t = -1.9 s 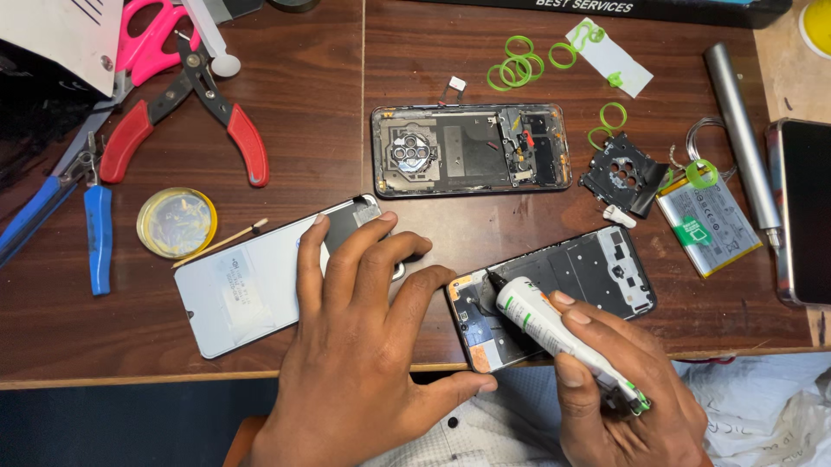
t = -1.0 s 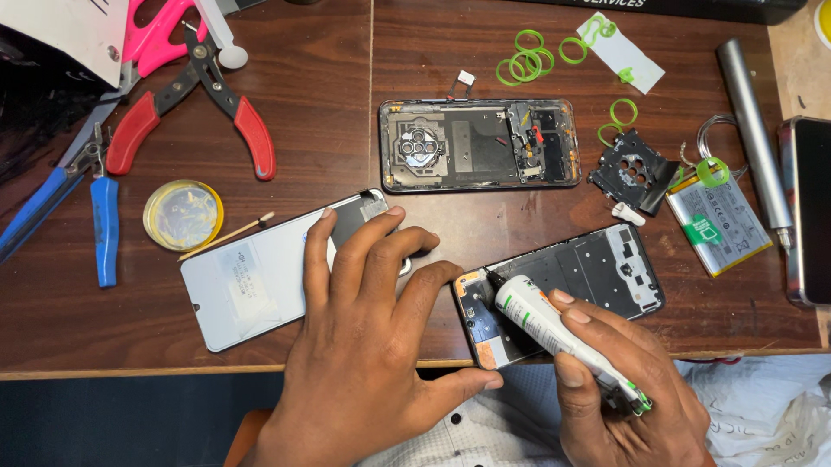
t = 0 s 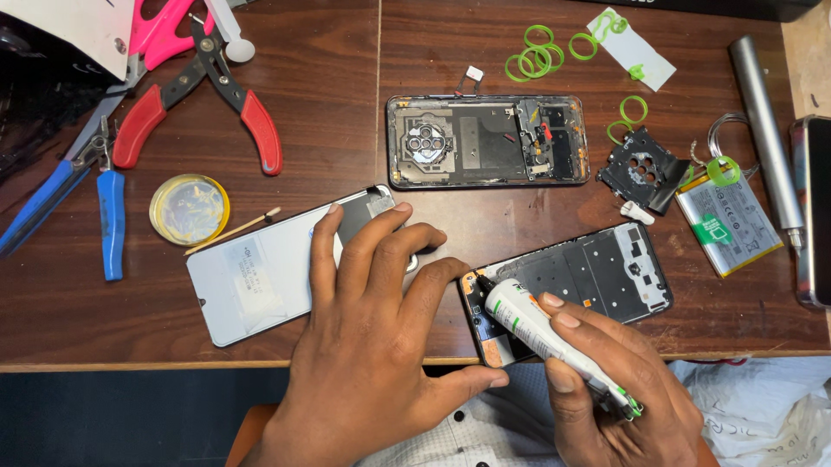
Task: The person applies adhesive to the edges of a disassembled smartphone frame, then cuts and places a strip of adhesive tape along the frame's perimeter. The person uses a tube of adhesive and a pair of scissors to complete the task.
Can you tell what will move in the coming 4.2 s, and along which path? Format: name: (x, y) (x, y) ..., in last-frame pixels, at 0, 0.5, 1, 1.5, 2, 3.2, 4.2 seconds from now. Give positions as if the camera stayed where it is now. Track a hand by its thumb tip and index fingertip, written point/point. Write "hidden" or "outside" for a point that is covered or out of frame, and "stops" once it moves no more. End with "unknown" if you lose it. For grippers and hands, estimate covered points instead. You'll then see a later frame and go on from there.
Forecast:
white and green adhesive tube: (556, 342) (558, 341) (553, 343) (546, 345) (554, 343) (578, 341) (587, 350)
right hand: (552, 351)/(571, 314) (549, 354)/(566, 312) (547, 349)/(566, 311) (543, 355)/(560, 313) (550, 356)/(559, 316) (583, 342)/(588, 311) (594, 350)/(594, 323)

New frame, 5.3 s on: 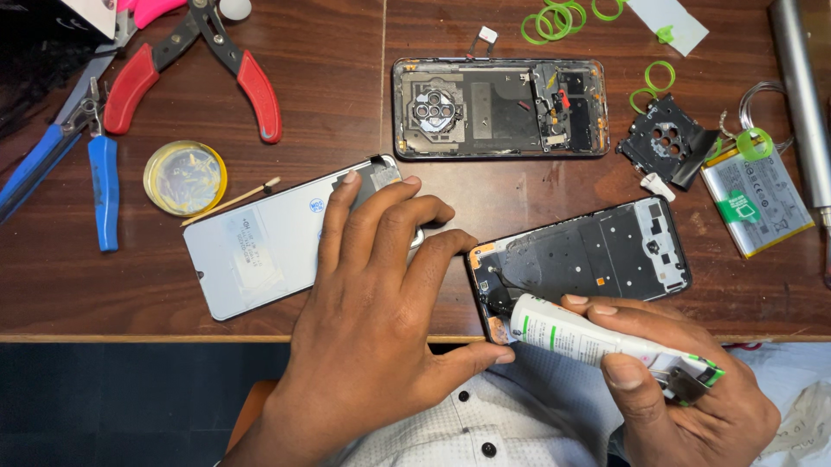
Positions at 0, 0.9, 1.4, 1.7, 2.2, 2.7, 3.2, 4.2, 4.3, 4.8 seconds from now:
white and green adhesive tube: (602, 345) (607, 354) (608, 358) (608, 359) (612, 367) (617, 375) (622, 377) (607, 280) (608, 277) (608, 272)
left hand: (514, 365)/(464, 239) (509, 362)/(464, 238) (507, 362)/(462, 239) stops
right hand: (607, 345)/(608, 312) (615, 355)/(614, 323) (620, 358)/(615, 327) (617, 362)/(611, 332) (621, 367)/(616, 336) (627, 375)/(620, 345) (628, 375)/(624, 345) (620, 274)/(592, 267) (620, 273)/(590, 268) (618, 262)/(589, 255)

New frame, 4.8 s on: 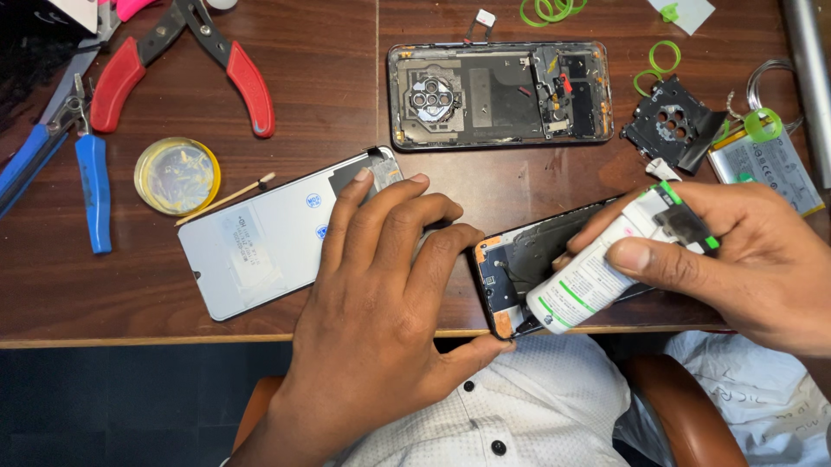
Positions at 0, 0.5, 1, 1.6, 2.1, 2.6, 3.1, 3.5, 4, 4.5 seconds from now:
white and green adhesive tube: (613, 261) (600, 267) (612, 263) (630, 260) (640, 259) (642, 257) (654, 252) (665, 248) (683, 240) (692, 240)
left hand: (508, 351)/(468, 232) (507, 355)/(466, 230) (505, 351)/(468, 234) (506, 350)/(468, 232) (503, 342)/(466, 235) (494, 345)/(458, 235) (496, 346)/(455, 238) (495, 344)/(452, 240) (491, 342)/(450, 239) (485, 342)/(447, 240)
right hand: (623, 250)/(593, 244) (612, 259)/(582, 253) (623, 256)/(594, 251) (641, 252)/(612, 245) (651, 253)/(625, 244) (652, 250)/(624, 240) (662, 242)/(633, 237) (676, 241)/(644, 235) (696, 229)/(659, 225) (702, 227)/(670, 226)

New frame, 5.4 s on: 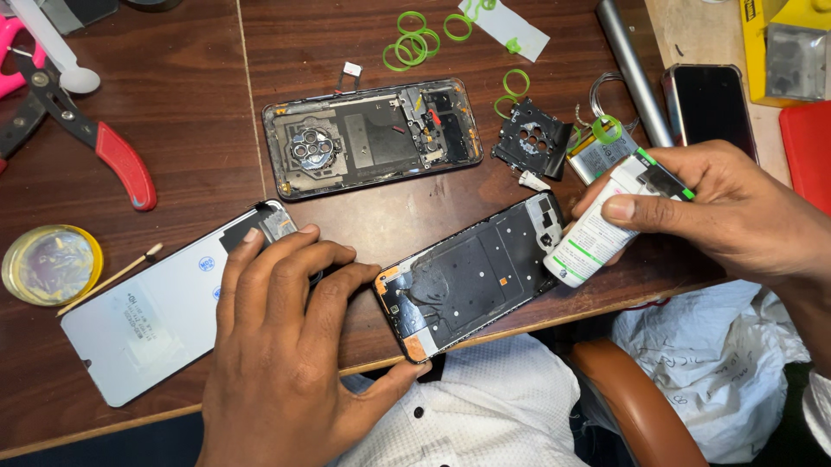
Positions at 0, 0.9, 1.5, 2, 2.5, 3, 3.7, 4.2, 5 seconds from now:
white and green adhesive tube: (609, 221) (631, 213) (615, 220) (629, 215) (640, 210) (649, 207) (645, 197) (769, 119) (646, 138)
black phone frame with orange corners: (474, 276) (474, 276) (474, 276) (474, 276) (474, 276) (474, 276) (474, 276) (476, 282) (491, 272)
left hand: (418, 365)/(364, 269) (415, 364)/(361, 271) (415, 365)/(359, 271) (414, 363)/(361, 270) (412, 366)/(361, 271) (412, 367)/(362, 273) (411, 366)/(362, 270) (411, 372)/(357, 280) (490, 386)/(489, 359)
right hand: (613, 209)/(588, 207) (636, 200)/(605, 200) (618, 210)/(591, 208) (642, 204)/(612, 201) (648, 198)/(625, 197) (656, 196)/(633, 195) (654, 191)/(637, 184) (812, 98)/(739, 83) (720, 146)/(665, 136)

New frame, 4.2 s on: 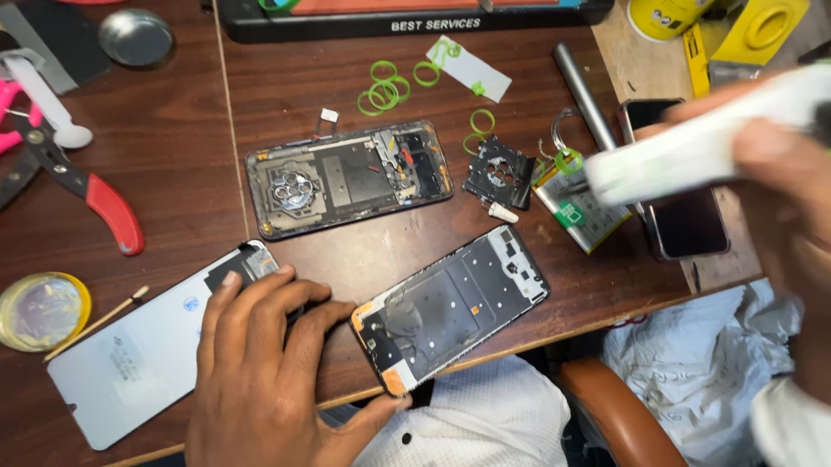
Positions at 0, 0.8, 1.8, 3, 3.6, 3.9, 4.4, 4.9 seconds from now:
white and green adhesive tube: (708, 147) (601, 167) (741, 272) (480, 312) (484, 308) (481, 307) (483, 312) (482, 317)
black phone frame with orange corners: (449, 309) (469, 295) (502, 299) (499, 289) stops
left hand: (395, 400)/(338, 311) (476, 410)/(475, 383) (508, 354)/(505, 212) (415, 360)/(394, 286) stops
right hand: (739, 128)/(680, 115) (666, 173)/(617, 165) (780, 275)/(737, 276) (473, 325)/(484, 291) (474, 322)/(480, 285) (475, 319)/(482, 285) (476, 321)/(483, 287) (474, 326)/(485, 292)

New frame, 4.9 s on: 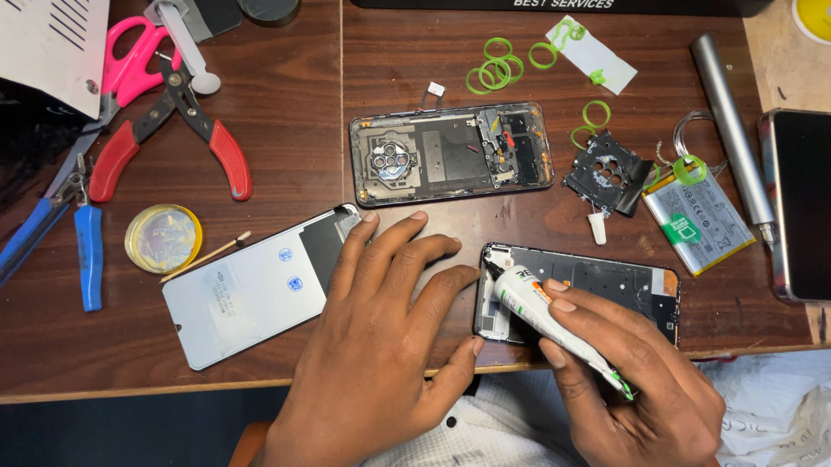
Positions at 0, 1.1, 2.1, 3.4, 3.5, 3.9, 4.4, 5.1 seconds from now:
white and green adhesive tube: (556, 326) (557, 352) (559, 380) (565, 390) (567, 390) (576, 381) (589, 356) (610, 359)
right hand: (544, 332)/(565, 300) (545, 360)/(555, 326) (547, 395)/(556, 353) (555, 407)/(562, 366) (556, 408)/(561, 367) (563, 395)/(570, 355) (586, 367)/(590, 337) (602, 375)/(606, 342)

